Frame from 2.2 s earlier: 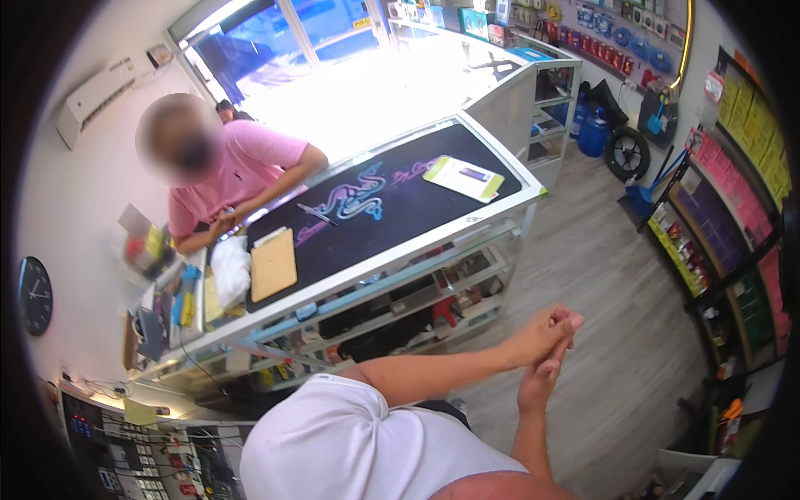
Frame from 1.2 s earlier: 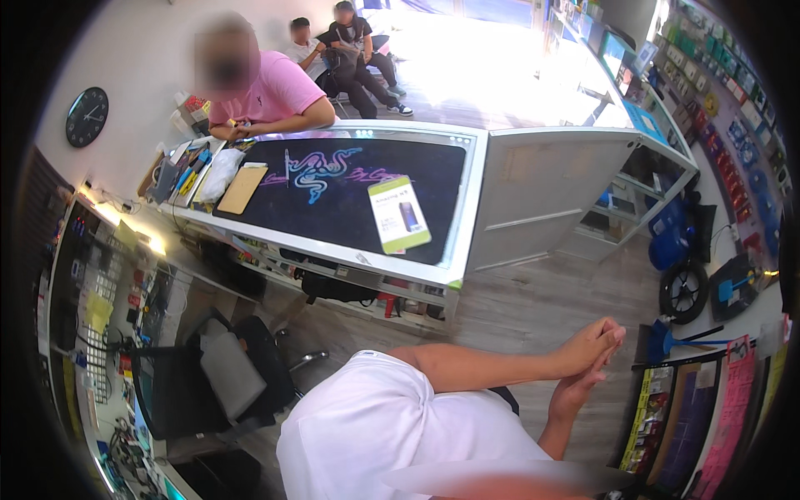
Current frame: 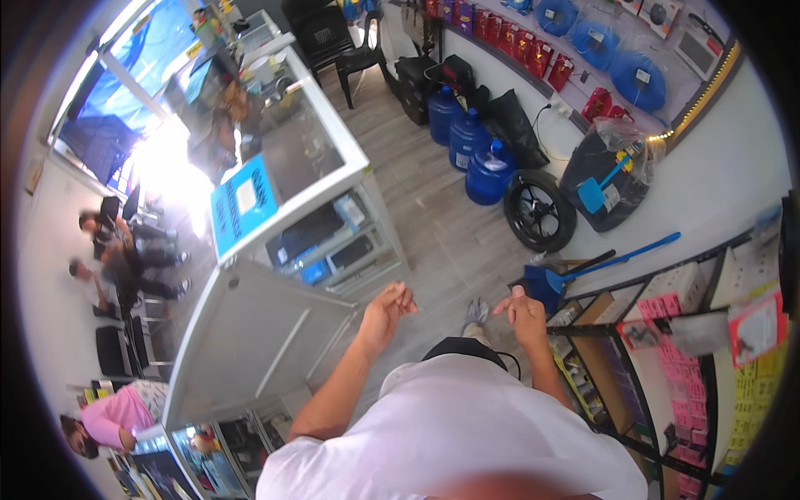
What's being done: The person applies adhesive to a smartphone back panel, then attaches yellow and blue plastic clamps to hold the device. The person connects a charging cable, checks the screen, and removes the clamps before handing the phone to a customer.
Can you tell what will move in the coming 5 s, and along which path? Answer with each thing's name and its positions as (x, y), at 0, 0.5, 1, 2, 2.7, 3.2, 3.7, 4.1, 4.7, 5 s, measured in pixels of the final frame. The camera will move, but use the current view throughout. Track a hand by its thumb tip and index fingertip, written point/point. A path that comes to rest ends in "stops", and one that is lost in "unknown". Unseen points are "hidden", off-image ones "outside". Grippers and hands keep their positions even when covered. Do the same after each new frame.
white charging cable: hidden hidden hidden hidden hidden (274, 84) (272, 89) (267, 66) (267, 70) (274, 75)
blue and yellow plastic packet: hidden hidden hidden (260, 64) (259, 69) (257, 80) (251, 89) stops
left hand: (396, 281)/(398, 305) (420, 177)/(417, 180) (359, 85)/(366, 92) (302, 71)/(302, 77) (262, 76)/(260, 83) (261, 86)/(259, 94) (267, 89)/(267, 96) (249, 70)/(249, 75) (263, 71)/(263, 72) (289, 65)/(286, 69)
right hand: (504, 295)/(498, 303) (474, 89)/(476, 110) (399, 52)/(403, 65) (298, 56)/(298, 58) (276, 76)/(263, 77) (273, 77)/(264, 80) (282, 72)/(272, 72) (277, 76)/(266, 76) (263, 79)/(262, 84) (261, 80)/(266, 90)

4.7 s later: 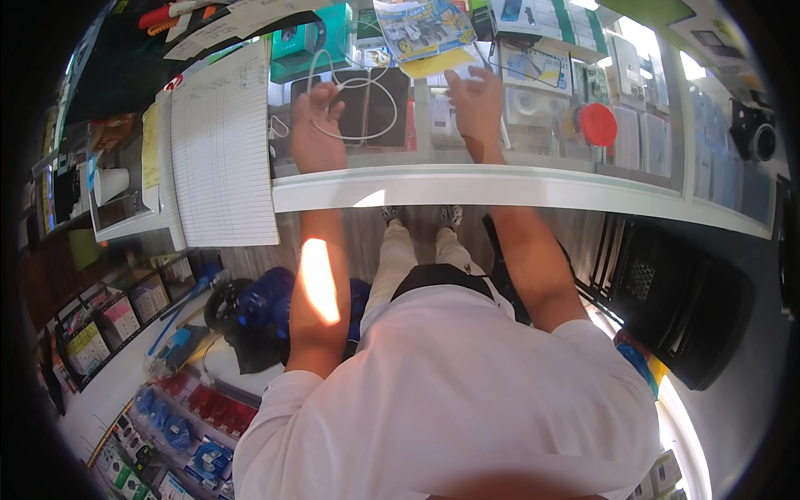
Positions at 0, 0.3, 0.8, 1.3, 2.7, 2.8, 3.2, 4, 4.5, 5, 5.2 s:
black smartphone: (385, 106) (385, 106) (366, 113) (365, 104) (303, 261) (280, 288) (174, 342) (110, 315) (91, 268) (80, 221) (75, 196)
white charging cable: (352, 100) (414, 113) (439, 95) (484, 109) (367, 244) (331, 253) (182, 283) (121, 319) (101, 251) (90, 209) (82, 183)
left hand: (305, 98)/(326, 92) (418, 167)/(417, 154) (400, 159)/(400, 148) (409, 159)/(414, 142) (321, 250)/(321, 233) (299, 276)/(302, 262) (191, 325)/(191, 309) (126, 312)/(127, 303) (102, 266)/(102, 260) (87, 224)/(91, 218) (82, 198)/(87, 191)
right hand: (448, 77)/(461, 73) (401, 71)/(392, 82) (394, 53)/(365, 58) (431, 158)/(394, 119) (387, 257)/(394, 254) (346, 257)/(353, 253) (198, 284)/(201, 278) (114, 317)/(121, 313) (60, 227)/(62, 233) (37, 215)/(42, 223) unknown

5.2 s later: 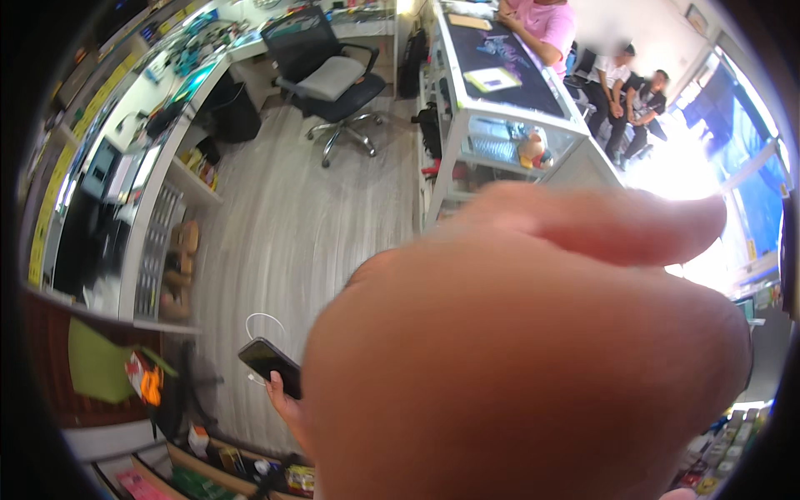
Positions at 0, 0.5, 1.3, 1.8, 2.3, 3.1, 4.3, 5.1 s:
black smartphone: (275, 369) (240, 169) (262, 106) (264, 96) (286, 58) (328, 22) (357, 16) (358, 15)
white charging cable: (265, 325) (260, 155) (265, 100) (276, 90) (297, 58) (339, 23) (373, 20) (363, 22)
black mesh office chair with gray cushion: (328, 77) (328, 77) (319, 82) (294, 90) (277, 90) (261, 80) stops
left hand: (275, 375)/(278, 356) (232, 167)/(238, 164) (257, 100)/(259, 111) (263, 91)/(266, 101) (286, 53)/(288, 62) (327, 18)/(326, 24) (357, 14)/(358, 16) (356, 14)/(357, 17)
right hand: (538, 288)/(437, 478) (423, 65)/(402, 66) (370, 57)/(382, 56) (337, 68)/(348, 68) (322, 66)/(325, 69) (399, 59)/(399, 62) (383, 16)/(379, 19) (380, 13)/(378, 16)

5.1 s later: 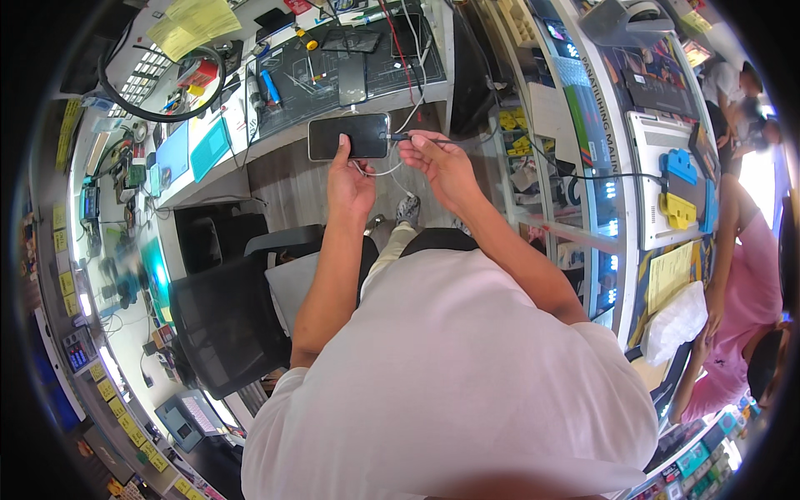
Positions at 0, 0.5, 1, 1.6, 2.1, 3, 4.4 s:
black smartphone: (349, 137) (354, 137) (355, 135) (340, 127) (368, 107) (382, 106) (402, 108)
white charging cable: (379, 169) (388, 169) (385, 171) (382, 150) (399, 138) (401, 140) (404, 144)
black charging cable: (425, 139) (442, 140) (452, 145) (411, 125) (428, 122) (437, 117) hidden
left hand: (341, 137)/(349, 140) (348, 137)/(358, 139) (353, 139)/(354, 136) (334, 127)/(346, 127) (363, 103)/(374, 106) (373, 106)/(383, 108) (402, 112)/(401, 106)
right hand: (420, 139)/(412, 135) (427, 138)/(420, 137) (428, 144)/(421, 141) (493, 189)/(483, 183) (644, 283)/(627, 275) (655, 280)/(627, 284) (670, 295)/(647, 304)

